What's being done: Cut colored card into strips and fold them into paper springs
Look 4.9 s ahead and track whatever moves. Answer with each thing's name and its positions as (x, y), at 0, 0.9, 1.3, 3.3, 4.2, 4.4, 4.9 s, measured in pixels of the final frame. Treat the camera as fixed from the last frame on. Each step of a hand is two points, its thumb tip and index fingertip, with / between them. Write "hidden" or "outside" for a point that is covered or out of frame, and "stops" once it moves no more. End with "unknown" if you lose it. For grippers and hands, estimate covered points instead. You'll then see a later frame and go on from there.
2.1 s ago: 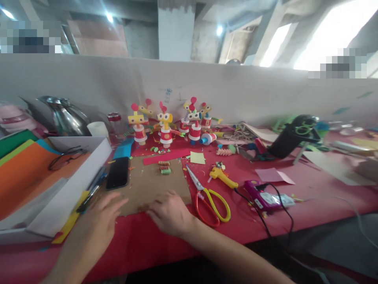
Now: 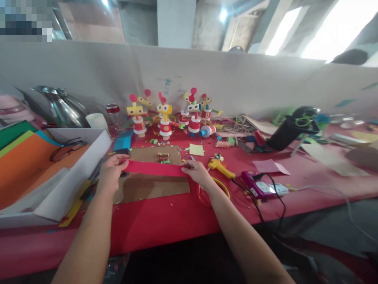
red card strip: (155, 169) (149, 175) (147, 180) (160, 141) (159, 147) (161, 149) (165, 148)
black smartphone: (118, 160) (118, 160) (118, 160) hidden (120, 160) (118, 161) (114, 173)
left hand: (132, 161)/(128, 156) (165, 179)/(167, 174) (167, 181)/(168, 182) (136, 145)/(134, 146) (133, 159)/(123, 149) (125, 168)/(119, 154) (119, 185)/(114, 165)
right hand: (181, 169)/(180, 167) (178, 169)/(176, 166) (173, 180)/(172, 182) (182, 140)/(180, 141) (179, 149)/(178, 151) (177, 152)/(174, 152) (132, 156)/(131, 156)

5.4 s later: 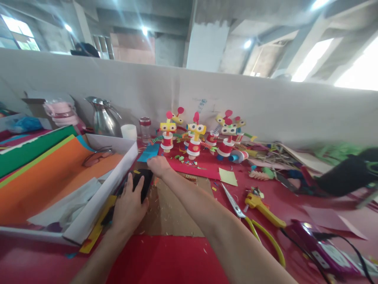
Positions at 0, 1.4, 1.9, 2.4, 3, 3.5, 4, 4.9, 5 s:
orange card strip: hidden hidden hidden (127, 167) (186, 212) (178, 219) (179, 212) (174, 215) (176, 215)
right hand: (152, 165)/(150, 166) (165, 229)/(158, 232) (208, 258)/(196, 250) (221, 255)/(210, 246) (234, 239)/(220, 228) (223, 238)/(217, 236) (217, 211)/(216, 208) (209, 229)/(192, 220) (205, 232)/(191, 218)

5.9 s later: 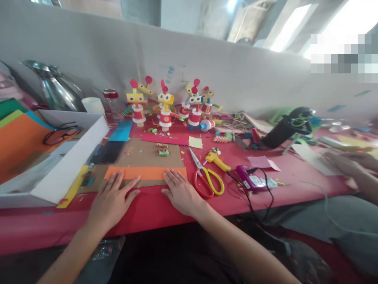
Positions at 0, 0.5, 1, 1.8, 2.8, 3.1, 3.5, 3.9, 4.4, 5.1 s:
orange card strip: (146, 173) (146, 173) (147, 172) (150, 172) (140, 158) (145, 173) (162, 173) (135, 149) (131, 148) (130, 151)
red and yellow scissors: (203, 170) (203, 170) (203, 170) (203, 170) (203, 170) (203, 170) (203, 170) (203, 170) (202, 172) (175, 202)
left hand: (137, 192)/(137, 176) (128, 185)/(126, 175) (127, 181)/(131, 181) (116, 158)/(113, 157) (145, 148)/(143, 148) (139, 148)/(136, 147) (118, 141)/(129, 140) (147, 152)/(143, 151) (137, 151)/(133, 147) (133, 149)/(126, 147)
right hand: (162, 191)/(163, 175) (182, 183)/(183, 179) (170, 180)/(168, 178) (178, 167)/(178, 171) (164, 169)/(162, 170) (160, 191)/(160, 195) (175, 192)/(175, 196) (181, 182)/(177, 183) (206, 187)/(204, 174) (195, 198)/(180, 221)

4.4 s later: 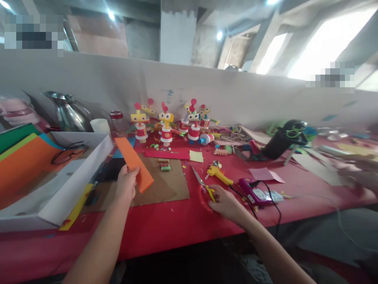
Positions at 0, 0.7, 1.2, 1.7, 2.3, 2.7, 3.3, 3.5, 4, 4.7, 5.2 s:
orange card strip: (134, 164) (134, 167) (136, 167) (132, 163) (137, 163) (134, 164) (137, 162) (141, 164) (140, 163) (142, 165) (144, 167)
red and yellow scissors: (204, 188) (179, 221) (175, 211) (171, 212) (170, 210) (171, 212) (170, 205) (166, 198) (165, 192) stops
left hand: (140, 167)/(136, 163) (136, 165)/(130, 163) (137, 163)/(131, 161) (135, 162)/(129, 159) (139, 161)/(133, 159) (136, 161)/(130, 158) (139, 160)/(133, 157) (141, 161)/(136, 157) (143, 162)/(142, 158) (146, 164)/(144, 161) (149, 167)/(147, 164)
right hand: (209, 203)/(206, 189) (198, 215)/(183, 241) (187, 202)/(171, 222) (187, 200)/(172, 238) (187, 199)/(169, 226) (191, 200)/(172, 239) (189, 193)/(173, 228) (185, 187)/(164, 208) (178, 182)/(165, 201) stops

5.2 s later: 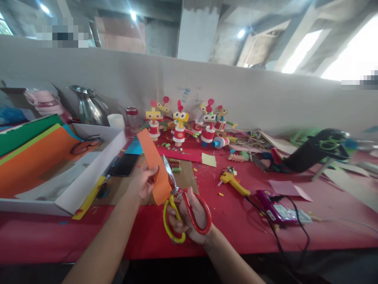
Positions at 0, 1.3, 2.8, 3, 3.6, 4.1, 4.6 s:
orange card strip: (156, 166) (156, 169) (151, 177) (152, 178) (156, 182) (150, 185) (151, 189)
red and yellow scissors: (177, 194) (175, 189) (173, 190) (172, 191) (171, 186) (171, 189) (168, 185)
left hand: (161, 167)/(160, 163) (160, 166)/(160, 163) (152, 159)/(158, 160) unknown
right hand: (189, 186)/(175, 204) (186, 182)/(172, 198) (185, 184)/(169, 203) (184, 184)/(166, 202) (181, 178)/(161, 195) (181, 182)/(162, 199) (178, 178)/(158, 194)

